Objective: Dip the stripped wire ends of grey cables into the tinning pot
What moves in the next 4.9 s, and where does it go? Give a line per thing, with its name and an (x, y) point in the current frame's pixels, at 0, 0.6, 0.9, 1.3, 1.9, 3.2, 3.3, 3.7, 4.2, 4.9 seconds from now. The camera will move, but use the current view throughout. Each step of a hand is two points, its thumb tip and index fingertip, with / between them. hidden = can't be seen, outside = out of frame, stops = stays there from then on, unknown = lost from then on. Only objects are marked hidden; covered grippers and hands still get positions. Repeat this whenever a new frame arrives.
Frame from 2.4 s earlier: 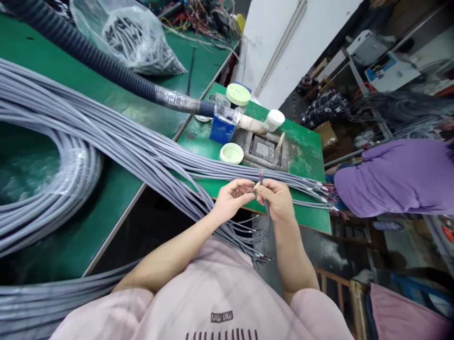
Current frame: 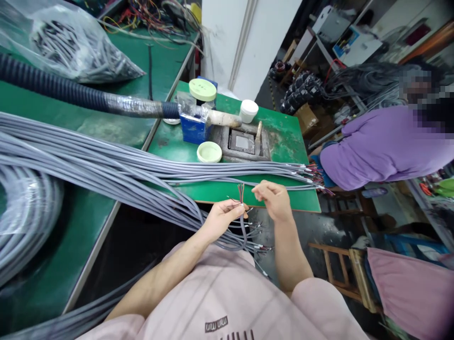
grey cable with stripped wire ends: (243, 228) (240, 229) (237, 227) (237, 223) (236, 215) (254, 167) (254, 167) (271, 155) (268, 154) (279, 174)
left hand: (247, 208)/(247, 209) (244, 210)/(246, 212) (236, 202)/(239, 205) (231, 197)/(235, 199) (222, 185)/(228, 187) (189, 172)/(193, 171) stops
right hand: (257, 187)/(254, 191) (241, 192)/(242, 195) (242, 191)/(242, 193) (245, 202)/(241, 197) (234, 205)/(222, 201) (210, 136)/(211, 138) (210, 136)/(211, 138) (239, 127)/(238, 128) (252, 129)/(251, 130) (257, 147)/(254, 141)

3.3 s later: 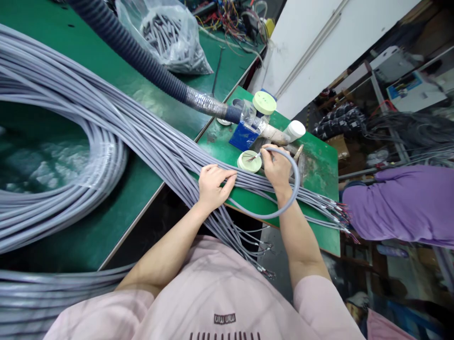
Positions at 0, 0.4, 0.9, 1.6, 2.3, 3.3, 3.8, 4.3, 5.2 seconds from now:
grey cable with stripped wire ends: (296, 192) (319, 187) (306, 181) (322, 208) (288, 249) stops
left hand: (234, 176)/(237, 176) (235, 175)/(237, 176) (236, 175)/(238, 176) (238, 176)/(239, 176) (287, 220)/(285, 223) (291, 235)/(287, 239) (287, 232)/(285, 234) (288, 229)/(283, 225) (286, 224)/(276, 229)
right hand: (262, 149)/(260, 150) (294, 150)/(290, 149) (298, 152)/(296, 152) (306, 174)/(304, 167) (294, 238)/(291, 230) (281, 243)/(272, 245) (281, 244)/(273, 246) (280, 242)/(275, 249) (276, 243)/(274, 252)

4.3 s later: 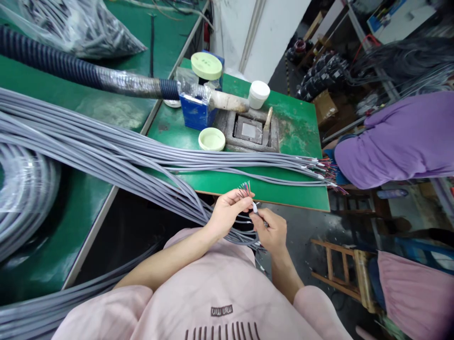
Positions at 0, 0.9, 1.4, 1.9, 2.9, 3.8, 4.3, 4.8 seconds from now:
grey cable with stripped wire ends: (262, 221) (260, 220) (259, 220) (258, 220) (257, 219) (264, 206) (253, 179) (252, 176)
left hand: (254, 199)/(253, 197) (250, 195)/(244, 202) (249, 195)/(245, 200) (248, 195)/(242, 200) (248, 193)/(244, 197) (231, 189)/(229, 176) (224, 184)/(227, 181) (223, 183)/(225, 182)
right hand: (253, 215)/(251, 222) (250, 216)/(251, 225) (250, 216)/(250, 224) (249, 215)/(249, 223) (248, 215)/(247, 221) (254, 174)/(248, 165) (223, 134)/(219, 132) (221, 134)/(215, 134)

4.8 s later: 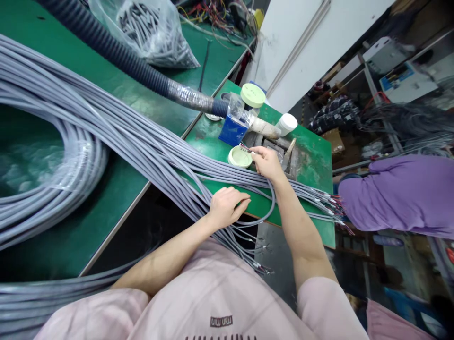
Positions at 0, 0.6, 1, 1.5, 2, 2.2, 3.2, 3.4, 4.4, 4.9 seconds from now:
grey cable with stripped wire ends: (273, 198) (288, 195) (283, 195) (283, 195) (291, 217) (275, 235) (271, 250) (272, 251) (294, 209) hidden
left hand: (249, 201)/(250, 199) (248, 201)/(249, 199) (249, 201)/(249, 199) (249, 201)/(249, 199) (253, 202)/(256, 199) (270, 212)/(271, 206) (277, 220)/(266, 230) (279, 223)/(270, 233) (247, 188)/(248, 181) (273, 223)/(275, 215)
right hand: (252, 155)/(246, 152) (280, 153)/(277, 148) (284, 155)/(280, 152) (282, 156)/(279, 153) (287, 189)/(283, 187) (273, 210)/(267, 208) (267, 232)/(261, 230) (269, 235)/(263, 232) (263, 228)/(257, 223) (301, 195)/(296, 185)

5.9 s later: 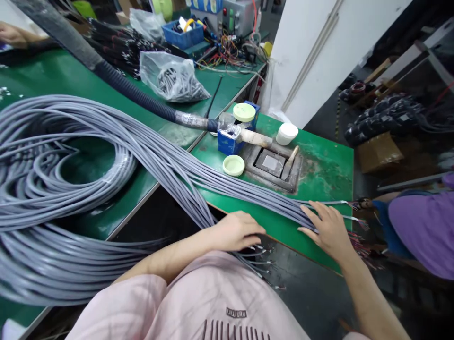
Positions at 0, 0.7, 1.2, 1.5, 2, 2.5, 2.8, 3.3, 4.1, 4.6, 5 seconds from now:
grey cable with stripped wire ends: hidden (233, 202) (297, 261) (261, 236) (259, 250) (245, 239) (243, 237) (244, 236) (240, 227) (239, 226) (243, 241)
left hand: (259, 239)/(264, 233) (225, 201)/(219, 201) (236, 215)/(238, 212) (263, 219)/(264, 215) (260, 209)/(255, 206) (247, 194)/(246, 192) (241, 191)/(240, 193) (233, 187)/(230, 182) (236, 192)/(234, 194) (238, 193)/(236, 192) (239, 210)/(242, 212)
right hand: (300, 224)/(300, 207) (241, 214)/(238, 203) (327, 243)/(315, 228) (257, 240)/(245, 231) (258, 225)/(249, 226) (247, 222)/(240, 223) (245, 219)/(238, 220) (243, 218)/(237, 219) (239, 215)/(234, 216) (235, 216)/(231, 214) (244, 205)/(236, 216)

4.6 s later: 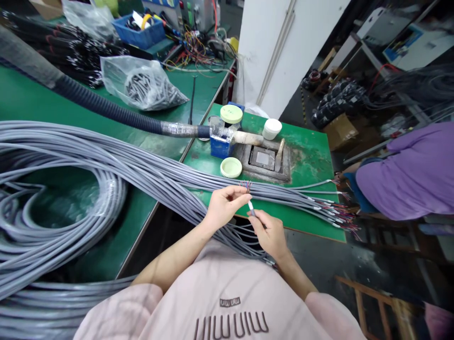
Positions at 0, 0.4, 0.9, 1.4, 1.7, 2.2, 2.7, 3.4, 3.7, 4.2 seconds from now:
grey cable with stripped wire ends: (259, 225) (268, 237) (264, 230) (268, 207) (266, 202) (265, 200) (282, 194) stops
left hand: (252, 195)/(248, 194) (256, 210)/(259, 211) (257, 200)/(252, 203) (239, 195)/(239, 192) (234, 194)/(234, 190) stops
right hand: (251, 217)/(245, 215) (261, 205)/(253, 216) (259, 201)/(256, 206) (249, 166)/(250, 174) (239, 161)/(240, 167) (238, 163)/(239, 167) (274, 154)/(273, 159) (270, 157)/(270, 159) stops

